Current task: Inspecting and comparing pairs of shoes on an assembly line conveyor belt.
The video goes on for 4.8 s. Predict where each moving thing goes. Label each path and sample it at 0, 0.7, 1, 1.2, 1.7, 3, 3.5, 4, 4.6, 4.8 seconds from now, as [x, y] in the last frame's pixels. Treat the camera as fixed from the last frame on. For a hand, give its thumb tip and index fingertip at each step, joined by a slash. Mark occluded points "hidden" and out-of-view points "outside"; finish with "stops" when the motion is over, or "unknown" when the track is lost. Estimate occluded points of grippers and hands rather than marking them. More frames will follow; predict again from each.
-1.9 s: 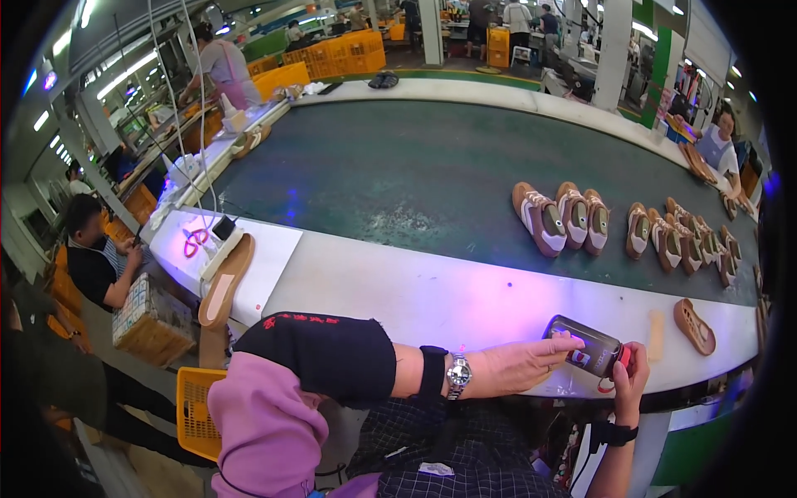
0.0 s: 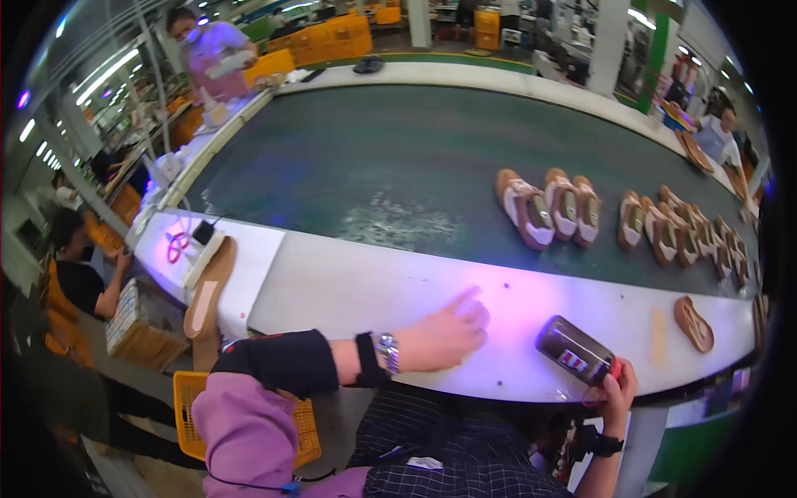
dark bottle with red cap: [579, 351] [571, 437] hidden hidden hidden hidden hidden hidden hidden hidden
brown and white sneaker: [526, 209] [526, 209] [526, 209] [526, 209] [526, 209] [526, 209] [526, 209] [526, 209] [526, 209] [498, 192]
left hand: [457, 351]/[476, 327] [371, 273]/[374, 239] [373, 287]/[370, 251] [377, 291]/[369, 255] [409, 302]/[405, 264] [198, 380]/[183, 353] [227, 453]/outside unknown
right hand: [609, 377]/[612, 359] [566, 450]/[582, 425] [534, 420]/[536, 411] stops

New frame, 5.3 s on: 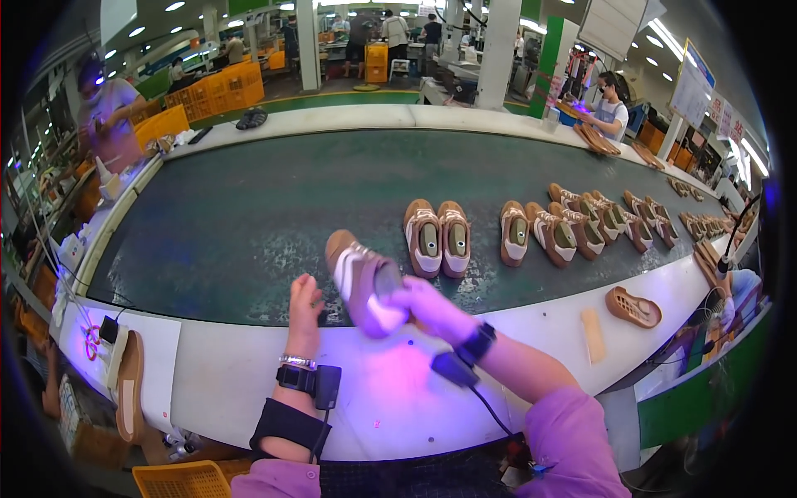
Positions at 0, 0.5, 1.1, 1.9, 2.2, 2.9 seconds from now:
brown and white sneaker: [365, 284] [356, 358] [359, 357] [370, 350] [370, 369] [327, 370]
brown and white sneaker: [422, 238] [422, 231] [411, 231] [434, 310] [419, 348] [380, 381]
left hand: [312, 279]/[312, 276] [339, 306]/[332, 291] [339, 305]/[329, 291] [346, 299]/[336, 286] [370, 351]/[335, 301] [351, 416]/[333, 382]
right hand: [384, 294]/[376, 289] [417, 252]/[436, 232] [409, 251]/[431, 219] [450, 336]/[455, 286] [427, 391]/[440, 335] [429, 252]/[458, 225]

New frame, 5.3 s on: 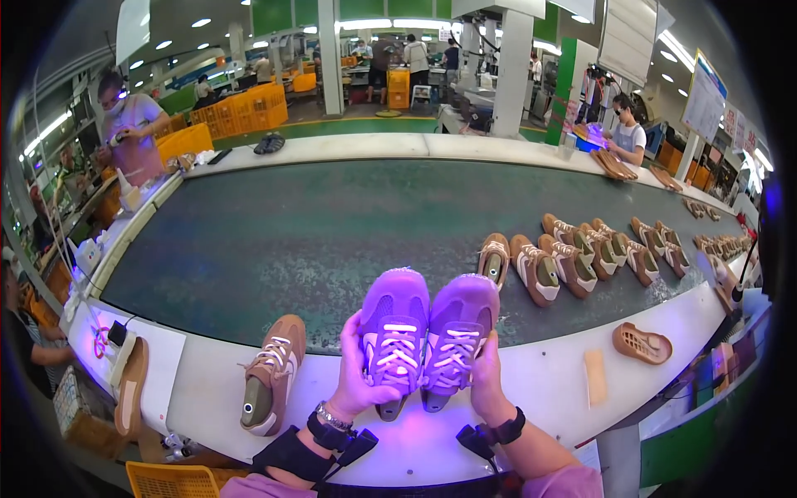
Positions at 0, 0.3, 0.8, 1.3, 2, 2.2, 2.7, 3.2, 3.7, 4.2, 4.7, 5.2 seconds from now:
brown and white sneaker: [394, 339] [395, 331] [390, 344] [365, 332] [365, 328] [365, 328] [364, 329] [354, 329] [353, 293] [347, 281] stops
brown and white sneaker: [457, 339] [457, 329] [478, 335] [484, 329] [485, 332] [484, 332] [484, 333] [489, 332] [456, 351] [404, 283] [377, 265] [373, 195]
left hand: [409, 389]/[360, 313] [372, 361]/[394, 335] [370, 349]/[390, 331] [357, 330]/[369, 320] [354, 325]/[369, 316] [354, 326]/[369, 316] [356, 326]/[369, 316] [354, 328]/[364, 319] [330, 286]/[317, 282] [364, 325]/[334, 288] [358, 312]/[340, 295] [361, 320]/[342, 300]
right hand: [450, 369]/[476, 323] [470, 341]/[451, 327] [497, 323]/[471, 312] [493, 326]/[475, 316] [494, 331]/[477, 319] [494, 331]/[477, 320] [491, 332]/[475, 320] [486, 334]/[474, 322] [483, 329]/[441, 337] [434, 268]/[419, 271] [382, 288]/[400, 283] [372, 220]/[382, 209]

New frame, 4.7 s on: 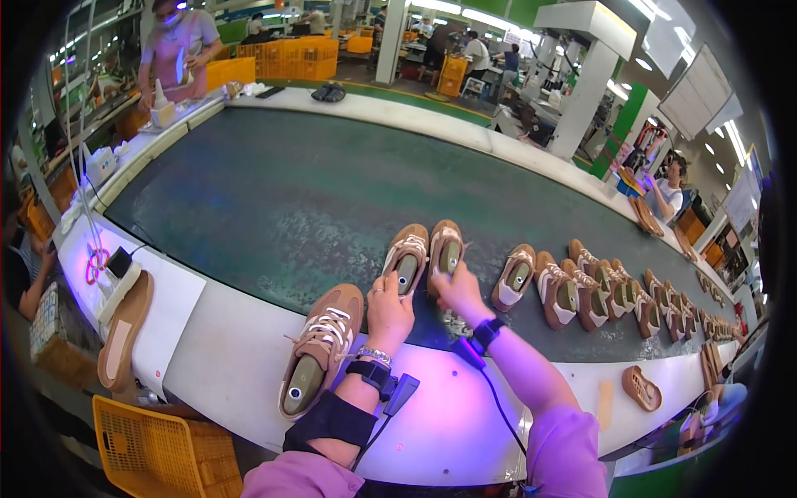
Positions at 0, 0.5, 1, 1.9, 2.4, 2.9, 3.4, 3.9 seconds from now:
brown and white sneaker: [321, 349] [321, 349] [321, 349] [325, 355] [443, 359] [468, 336] [486, 330] [498, 341]
brown and white sneaker: [405, 259] [408, 261] [403, 257] [420, 274] stops
brown and white sneaker: [446, 254] [440, 177] [448, 183] stops
brown and white sneaker: [513, 276] [513, 276] [511, 276] [513, 390] [501, 372] [524, 342] [532, 346] [539, 364]
left hand: [407, 296]/[391, 273] [409, 305]/[394, 279] [395, 297]/[378, 272] [322, 395]/[292, 335] [442, 407]/[415, 352] [484, 374]/[467, 314] [504, 352]/[478, 308] [487, 359]/[492, 330]
right hand: [435, 276]/[450, 275] [428, 201]/[438, 193] [504, 276]/[531, 261] [530, 418]/[542, 384] [522, 401]/[514, 367] [525, 386]/[526, 338] [548, 379]/[527, 339] [572, 369]/[523, 354]

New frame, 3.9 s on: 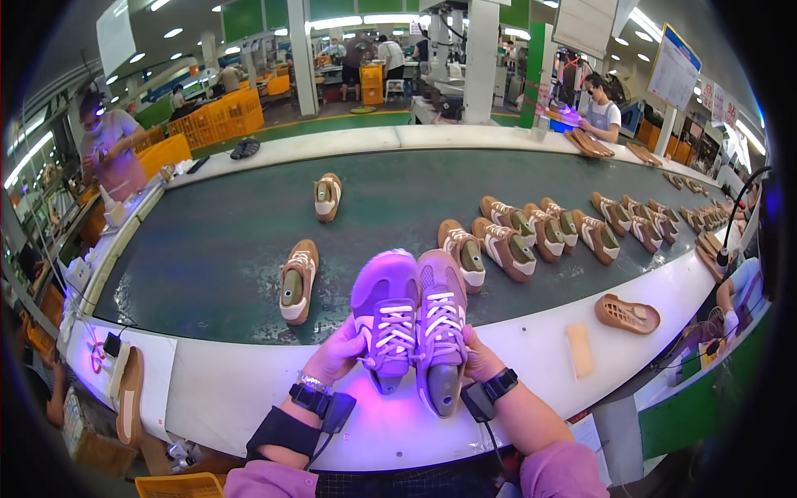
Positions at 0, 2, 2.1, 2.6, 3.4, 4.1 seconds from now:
brown and white sneaker: [386, 319] hidden [355, 328] [355, 328] [377, 335] [325, 290]
brown and white sneaker: [441, 330] hidden [477, 315] [478, 316] [474, 330] [464, 327]

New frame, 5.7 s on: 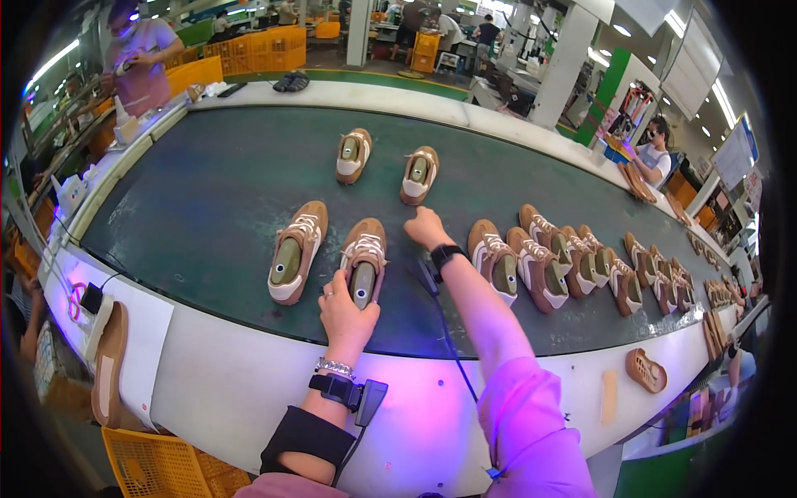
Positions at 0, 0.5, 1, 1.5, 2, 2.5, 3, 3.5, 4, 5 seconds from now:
brown and white sneaker: [493, 260] [491, 265] [439, 390] [394, 397] [406, 385] [400, 378] [391, 399] [362, 404] stops
brown and white sneaker: [537, 269] [537, 269] [537, 269] [528, 290] [450, 393] [450, 393] [450, 393] [450, 393] [463, 379] [488, 333]
brown and white sneaker: [544, 235] [544, 235] [544, 235] [544, 235] [544, 235] [533, 234] [558, 329] [534, 388] [517, 377] [543, 333]
left hand: [371, 304]/[344, 273] [383, 299]/[357, 273] [456, 379]/[457, 361] [405, 400]/[412, 385] [438, 457]/[447, 408] [424, 451]/[448, 411] [350, 434]/[400, 405] [452, 443]/[409, 392] [473, 419]/[441, 355] [467, 344]/[472, 329]
right hand: [409, 225]/[419, 213] [488, 269]/[491, 266] [522, 304]/[530, 288] [537, 295]/[528, 297] [516, 276]/[528, 255] [536, 256]/[544, 249] [570, 335]/[571, 332] [537, 418]/[547, 380] [513, 416]/[526, 364] [548, 347]/[541, 316]

